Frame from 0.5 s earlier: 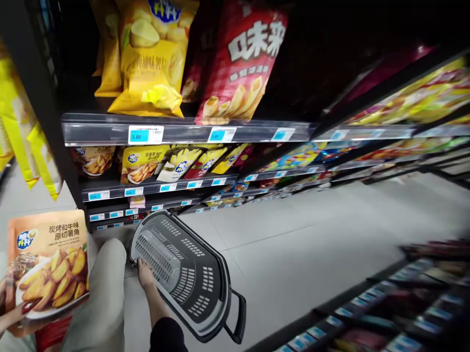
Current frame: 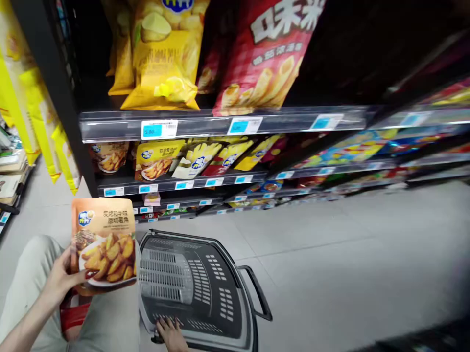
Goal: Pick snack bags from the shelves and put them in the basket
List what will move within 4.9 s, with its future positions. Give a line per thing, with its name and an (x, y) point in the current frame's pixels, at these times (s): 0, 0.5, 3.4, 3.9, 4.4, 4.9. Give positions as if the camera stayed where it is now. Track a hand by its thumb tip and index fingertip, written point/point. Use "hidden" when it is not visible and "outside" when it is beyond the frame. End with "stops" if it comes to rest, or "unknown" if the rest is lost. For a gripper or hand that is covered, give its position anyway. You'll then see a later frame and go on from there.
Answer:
orange potato wedge bag: (105, 244) (45, 268) (51, 351) stops
yellow potato wedge bag: (157, 159) (157, 159) (147, 164) (137, 164) (91, 260) (73, 282)
left hand: (92, 273)/(88, 246) (61, 276)/(73, 268) unknown
right hand: (161, 333)/(153, 326) (117, 282)/(114, 273) (149, 148)/(166, 136) (156, 151)/(159, 154) (110, 213)/(117, 216) (109, 231)/(103, 224)

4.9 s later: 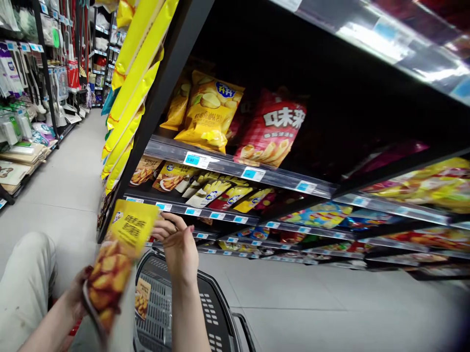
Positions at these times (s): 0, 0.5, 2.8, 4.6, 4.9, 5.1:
yellow potato wedge bag: (117, 264) hidden (157, 311) hidden (160, 306) (160, 306)
orange potato wedge bag: (145, 170) (145, 170) hidden (156, 264) (146, 264) (170, 287)
right hand: (182, 220)/(161, 217) (160, 248)/(145, 235) (176, 290)/(173, 295) (184, 224)/(185, 234) (182, 226)/(181, 234) (177, 238)/(175, 233)

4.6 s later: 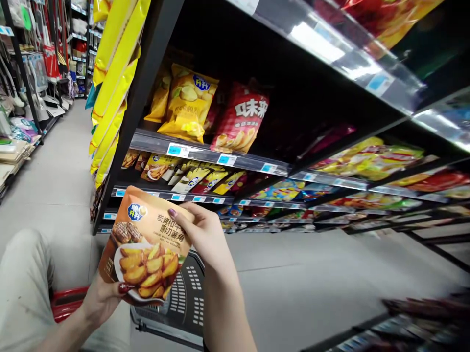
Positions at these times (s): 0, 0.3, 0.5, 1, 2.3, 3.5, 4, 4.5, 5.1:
orange potato wedge bag: (145, 244) (136, 244) (155, 258) (126, 248) (148, 276) hidden hidden (148, 316) (148, 316)
yellow potato wedge bag: (157, 168) (157, 168) (157, 168) (157, 168) (157, 168) (191, 170) (170, 204) (182, 293) (178, 282)
left hand: (125, 285)/(130, 243) (123, 286)/(119, 242) (118, 285)/(127, 270) (121, 274)/(116, 245) unknown
right hand: (168, 209)/(169, 218) (166, 211)/(166, 217) (162, 221)/(161, 217) (162, 210)/(161, 215) (159, 269)/(159, 275) (164, 161)/(166, 156) (172, 174)/(166, 172) (163, 198)/(161, 202) (154, 279)/(154, 249)

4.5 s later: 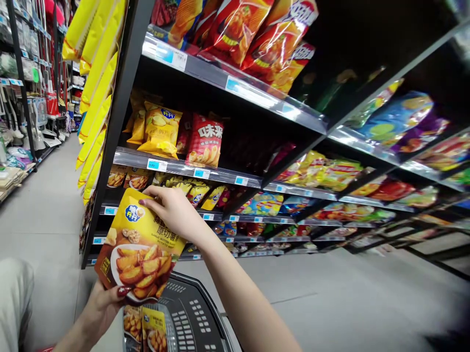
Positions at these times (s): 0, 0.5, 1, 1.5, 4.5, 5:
yellow potato wedge bag: (140, 248) (148, 257) (136, 252) (135, 251) hidden hidden
orange potato wedge bag: (137, 180) (137, 180) (137, 180) (137, 180) (137, 180) (136, 198)
left hand: (122, 285)/(123, 250) (110, 287)/(122, 281) (117, 288)/(121, 260) (119, 286)/(123, 267) unknown
right hand: (140, 199)/(139, 202) (134, 281)/(138, 257) (144, 263)/(146, 243) (142, 260)/(143, 244) (129, 181)/(130, 175) (124, 165)/(126, 164)

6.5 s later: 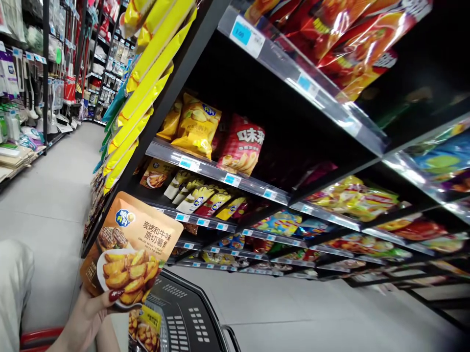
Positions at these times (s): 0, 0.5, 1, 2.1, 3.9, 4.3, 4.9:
orange potato wedge bag: (132, 252) (130, 250) (120, 253) (140, 257) (134, 254) (100, 255) (122, 254)
left hand: (114, 286)/(111, 251) (116, 288)/(110, 249) (116, 285)/(107, 258) (124, 303)/(124, 258) (100, 286)/(116, 283) (99, 290)/(85, 264) (99, 299)/(112, 262)

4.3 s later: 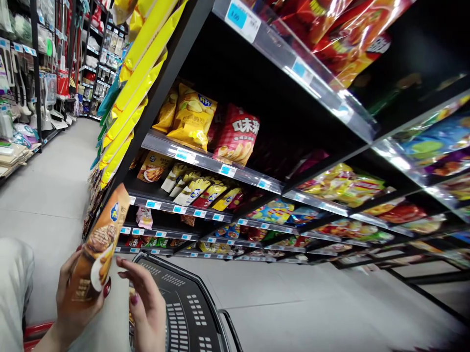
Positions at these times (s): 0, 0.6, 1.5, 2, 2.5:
orange potato wedge bag: (99, 249) (121, 248) (139, 259) (136, 258) (101, 237)
left hand: (99, 283)/(84, 258) (99, 291)/(111, 256) (100, 298)/(120, 287) (103, 294)/(121, 289) (98, 279)/(98, 251)
right hand: (133, 288)/(123, 260) (136, 261)/(141, 251) (120, 322)/(130, 263) (121, 298)/(127, 266) (139, 281)/(139, 263)

